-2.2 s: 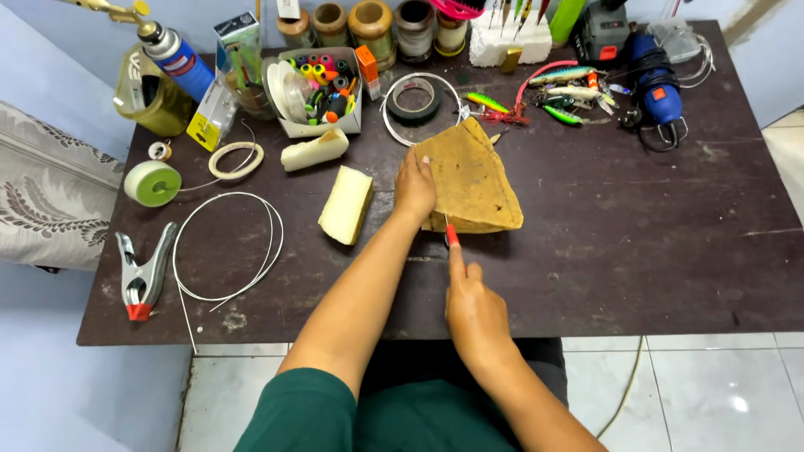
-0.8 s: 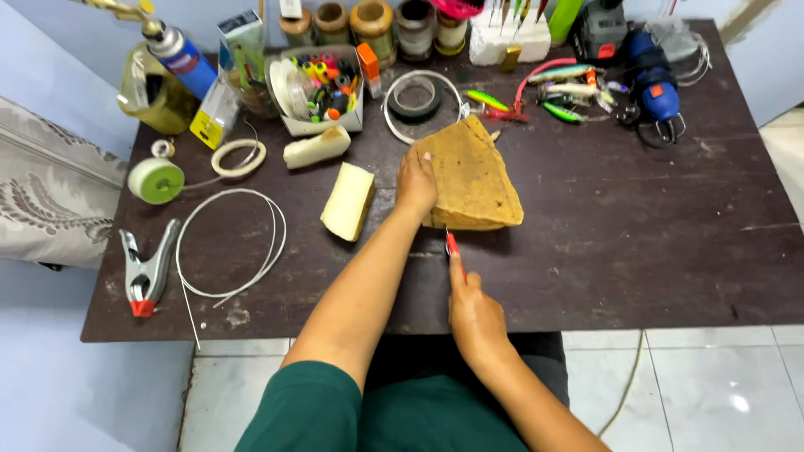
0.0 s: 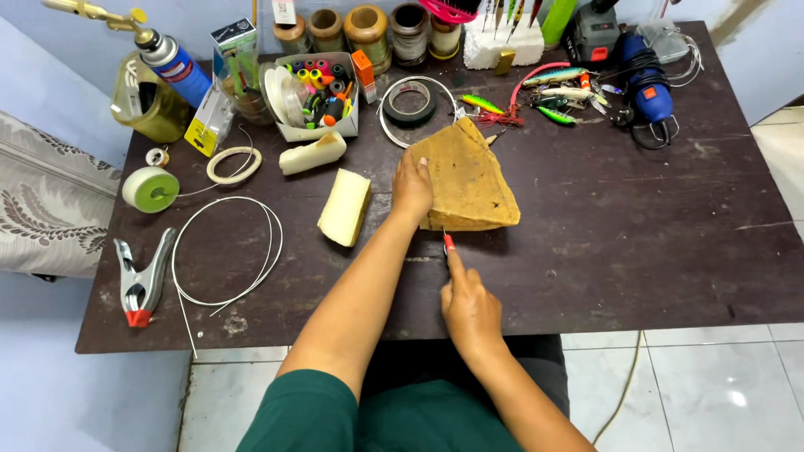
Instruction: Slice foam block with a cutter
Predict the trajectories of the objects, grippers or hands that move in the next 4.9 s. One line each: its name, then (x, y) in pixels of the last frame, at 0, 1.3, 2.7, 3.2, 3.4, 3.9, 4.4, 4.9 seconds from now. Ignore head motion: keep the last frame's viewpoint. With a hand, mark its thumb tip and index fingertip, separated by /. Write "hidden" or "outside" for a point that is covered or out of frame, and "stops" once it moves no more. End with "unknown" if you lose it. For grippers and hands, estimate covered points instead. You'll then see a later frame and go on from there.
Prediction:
red utility cutter: (448, 246) (463, 284) (569, 155) (550, 185) (543, 189) (535, 201) (534, 199) (528, 189)
large yellow-brown foam block: (466, 178) (464, 179) (473, 155) (474, 192) (472, 195) (469, 203) (473, 203) (411, 186)
left hand: (421, 161)/(410, 148) (419, 157)/(408, 144) (452, 166)/(424, 138) (443, 216)/(442, 181) (434, 220)/(437, 187) (413, 244)/(426, 203) (436, 200)/(428, 193) (461, 198)/(468, 171)
right hand: (452, 287)/(450, 252) (479, 329)/(471, 286) (547, 185)/(573, 149) (542, 213)/(566, 183) (534, 217)/(556, 187) (529, 226)/(547, 196) (526, 225)/(545, 196) (526, 213)/(530, 200)

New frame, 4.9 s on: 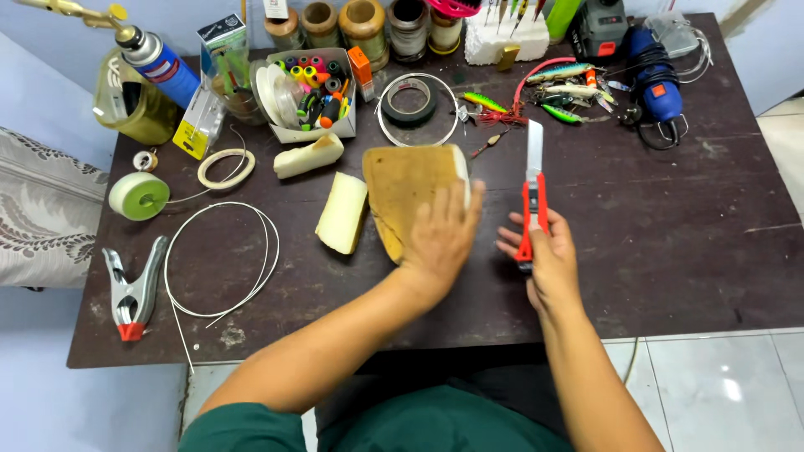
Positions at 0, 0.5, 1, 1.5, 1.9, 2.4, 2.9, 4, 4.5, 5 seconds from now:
red utility cutter: (534, 198) (522, 197) (482, 212) (477, 216) (472, 215) (477, 224) (457, 252) (482, 240) (468, 221) (470, 219)
large yellow-brown foam block: (413, 198) (434, 205) (438, 214) (437, 216) (437, 215) (441, 205) (427, 255) (428, 192) stops
left hand: (466, 210)/(474, 184) (488, 248)/(488, 199) (444, 180)/(445, 164) (444, 180)/(443, 164) (445, 179)/(442, 166) (457, 170)/(442, 147) (437, 230)/(424, 200) (428, 197)/(426, 143) stops
right hand: (533, 224)/(536, 209) (523, 216)/(525, 203) (492, 253)/(492, 215) (486, 254)/(486, 220) (478, 252)/(477, 220) (482, 276)/(483, 239) (467, 302)/(467, 264) (478, 284)/(490, 246) (467, 273)/(473, 230) (469, 277)/(478, 228)

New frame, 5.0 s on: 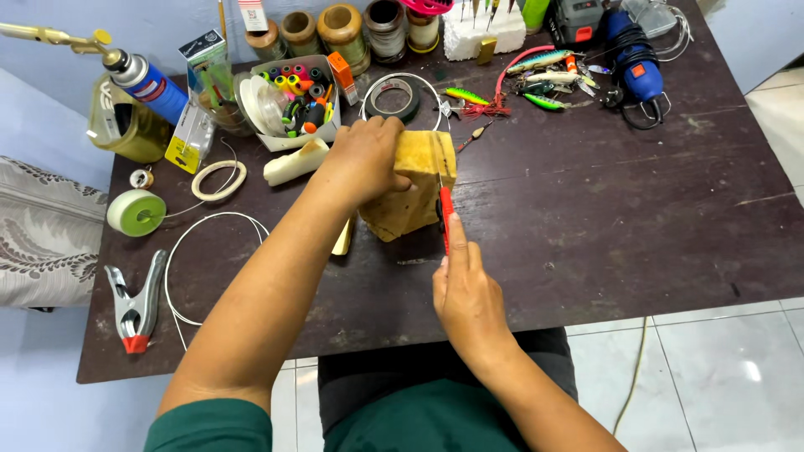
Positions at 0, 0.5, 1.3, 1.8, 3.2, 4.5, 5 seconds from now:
red utility cutter: (446, 207) (445, 193) (444, 202) (439, 205) (437, 212) (513, 243) (557, 218)
large yellow-brown foam block: (406, 183) (413, 184) (414, 183) (410, 181) (407, 180) (405, 241) (406, 225)
left hand: (407, 184)/(398, 132) (411, 189)/(403, 136) (413, 185)/(401, 135) (409, 182)/(401, 132) (410, 177)/(402, 128) (422, 210)/(408, 176) (500, 210)/(493, 161)
right hand: (449, 264)/(455, 216) (452, 251)/(453, 201) (450, 250)/(451, 217) (444, 256)/(445, 220) (442, 263)/(443, 225) (512, 284)/(522, 248) (556, 262)/(570, 228)

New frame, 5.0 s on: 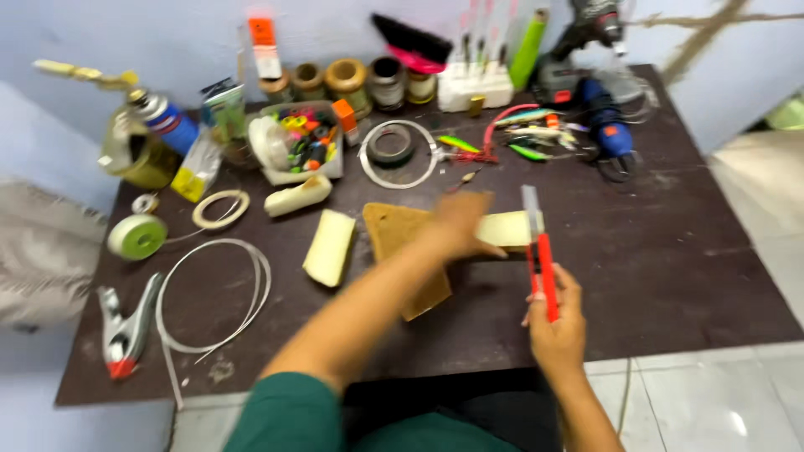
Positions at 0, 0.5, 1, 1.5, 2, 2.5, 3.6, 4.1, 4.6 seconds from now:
red utility cutter: (541, 257) (531, 236) (431, 224) (475, 218) (463, 222) (490, 202) (503, 200) (488, 207) (483, 215)
large yellow-brown foam block: (404, 254) (404, 254) (404, 254) (404, 254) (419, 249) (420, 237) (399, 228) (396, 231) (403, 243)
pale yellow foam slice: (506, 230) (408, 179) (324, 223) (299, 223) (294, 241) stops
left hand: (490, 248)/(483, 202) (430, 220)/(398, 191) (351, 250)/(307, 228) (322, 255)/(273, 213) (410, 244)/(385, 234) (413, 262)/(380, 211) (370, 246)/(367, 219) (371, 239)/(371, 256) (390, 254)/(395, 276)
right hand: (541, 298)/(553, 267) (531, 274)/(546, 245) (440, 256)/(446, 226) (475, 250)/(478, 232) (459, 247)/(455, 245) (471, 228)/(464, 218) (468, 222)/(476, 231) (460, 229)/(466, 232) (451, 240)/(463, 237)

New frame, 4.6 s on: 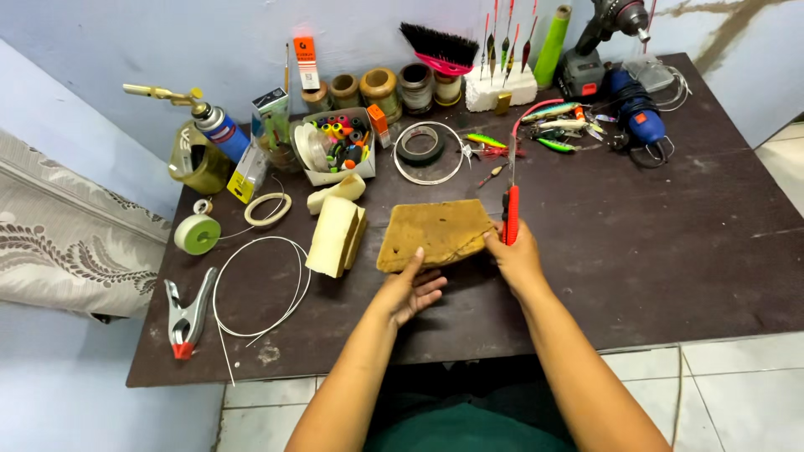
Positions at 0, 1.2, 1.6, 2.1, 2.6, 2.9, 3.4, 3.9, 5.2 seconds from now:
red utility cutter: (511, 207) (510, 204) (509, 213) (527, 251) (478, 251) (475, 251) (518, 260) (467, 249) (463, 245)
left hand: (422, 245)/(428, 270) (393, 261)/(385, 240) (382, 273)/(390, 259) (462, 218)/(452, 204) (456, 214)/(448, 205) (457, 211)/(445, 206) (456, 209)/(440, 205) (449, 205)/(440, 204) (444, 205)/(440, 203)
right hand: (480, 232)/(493, 230) (489, 219)/(488, 221) (483, 235)/(489, 231) (525, 272)/(524, 260) (487, 294)/(483, 256) (482, 297)/(477, 258) (519, 297)/(522, 261) (474, 294)/(468, 255) (472, 288)/(466, 252)

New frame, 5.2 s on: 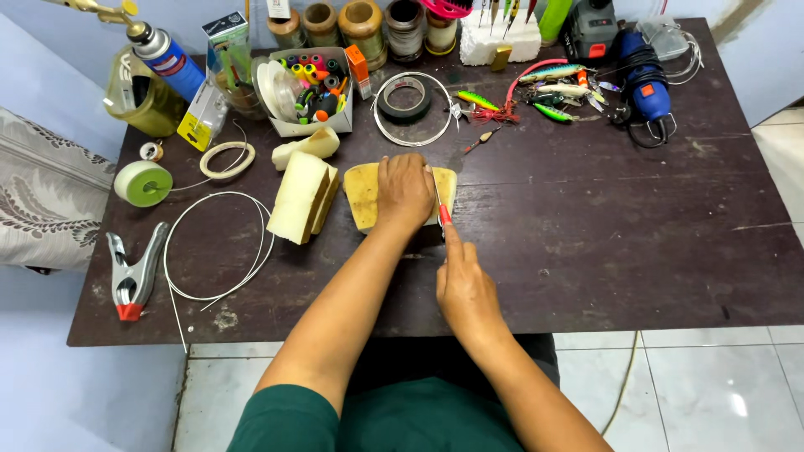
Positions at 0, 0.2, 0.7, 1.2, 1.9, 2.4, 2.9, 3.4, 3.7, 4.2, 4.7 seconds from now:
red utility cutter: (443, 217) (443, 216) (446, 212) (447, 215) (445, 208) (445, 194) (444, 203) (443, 197) (442, 197) (444, 201) (447, 220)
right hand: (449, 264)/(445, 225) (449, 264)/(445, 224) (450, 261)/(448, 221) (451, 262)/(449, 223) (451, 244)/(448, 208) (450, 234)/(447, 205) (453, 233)/(451, 209) (439, 211)/(457, 225) (440, 215)/(455, 225) (446, 245)/(448, 209) (450, 275)/(449, 232)

